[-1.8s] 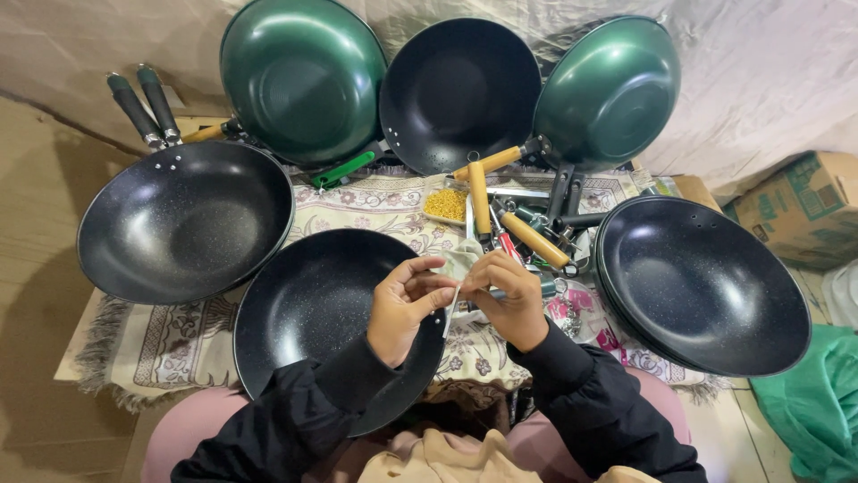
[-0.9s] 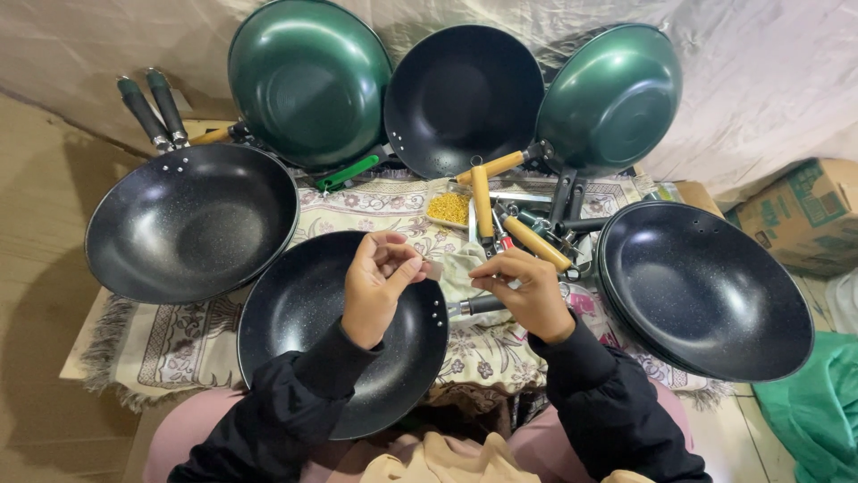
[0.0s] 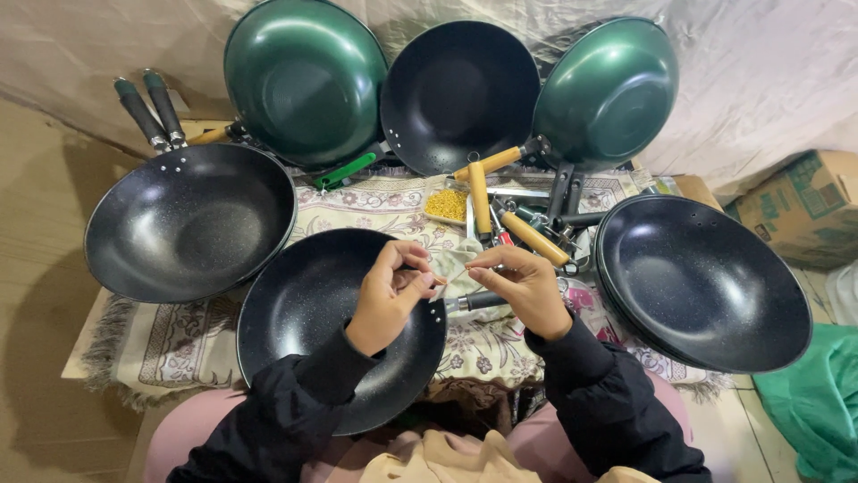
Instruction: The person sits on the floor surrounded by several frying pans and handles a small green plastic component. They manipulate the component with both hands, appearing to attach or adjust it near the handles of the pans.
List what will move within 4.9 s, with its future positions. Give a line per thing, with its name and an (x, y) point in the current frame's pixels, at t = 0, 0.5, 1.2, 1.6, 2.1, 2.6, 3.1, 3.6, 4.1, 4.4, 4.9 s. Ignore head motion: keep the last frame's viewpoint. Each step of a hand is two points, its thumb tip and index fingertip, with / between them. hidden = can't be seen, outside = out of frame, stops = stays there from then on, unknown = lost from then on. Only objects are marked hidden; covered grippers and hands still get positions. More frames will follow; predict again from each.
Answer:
small green tag on a thin loop: (437, 288) (455, 289) (540, 261) (541, 262) (546, 263) (549, 266) (563, 259) (544, 265) (542, 269) stops
black speckled wok with dark green-tipped handle: (342, 330) (342, 330) (342, 330) (342, 330) (342, 330) (342, 330) (326, 317) stops
left hand: (426, 274)/(421, 256) (446, 279)/(440, 262) (547, 238)/(539, 228) (557, 243)/(544, 227) (563, 237)/(544, 223) (552, 243)/(538, 225) (529, 289)/(533, 265) (533, 269)/(536, 242) (536, 271)/(543, 245) (537, 270)/(545, 246) (546, 253)/(540, 251)
right hand: (469, 272)/(469, 264) (487, 276)/(496, 275) (551, 250)/(552, 240) (555, 247)/(554, 242) (556, 243)/(555, 238) (556, 246)/(554, 243) (566, 246)/(567, 243) (549, 252)/(548, 247) (546, 253)/(544, 248) stops

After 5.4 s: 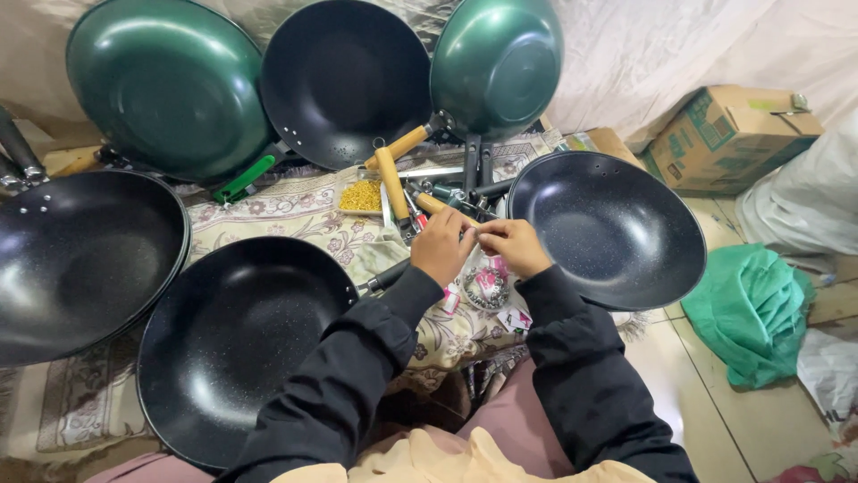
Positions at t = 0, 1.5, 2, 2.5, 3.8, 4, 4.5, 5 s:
black speckled wok with dark green-tipped handle: (251, 350) (234, 358) stops
left hand: (475, 231)/(464, 231) (471, 232)/(466, 234) (472, 242)/(469, 239) (466, 254)/(457, 234) (467, 251)/(461, 253) (470, 252)/(462, 249) (460, 253)/(452, 233) (452, 248)/(447, 231)
right hand: (478, 238)/(474, 230) (480, 242)/(472, 233) (478, 250)/(474, 231) (472, 258)/(464, 228) (464, 250)/(461, 230) (461, 245)/(462, 230) (466, 250)/(461, 232) (458, 250)/(447, 229)

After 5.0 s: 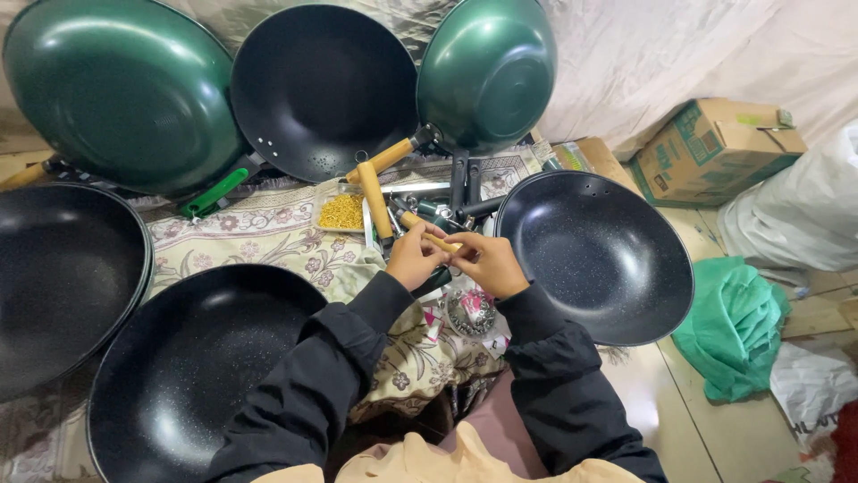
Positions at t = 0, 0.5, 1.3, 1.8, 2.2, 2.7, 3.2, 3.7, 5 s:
left hand: (447, 257)/(442, 239) (459, 266)/(453, 244) (455, 261)/(452, 237) (454, 261)/(448, 230) (452, 261)/(449, 231) (448, 259)/(443, 232) (450, 261)/(456, 229) (448, 258)/(455, 230) (453, 257)/(461, 239)
right hand: (454, 261)/(444, 239) (457, 257)/(450, 235) (461, 255)/(458, 229) (459, 257)/(455, 233) (457, 258)/(454, 240) (454, 257)/(456, 253) stops

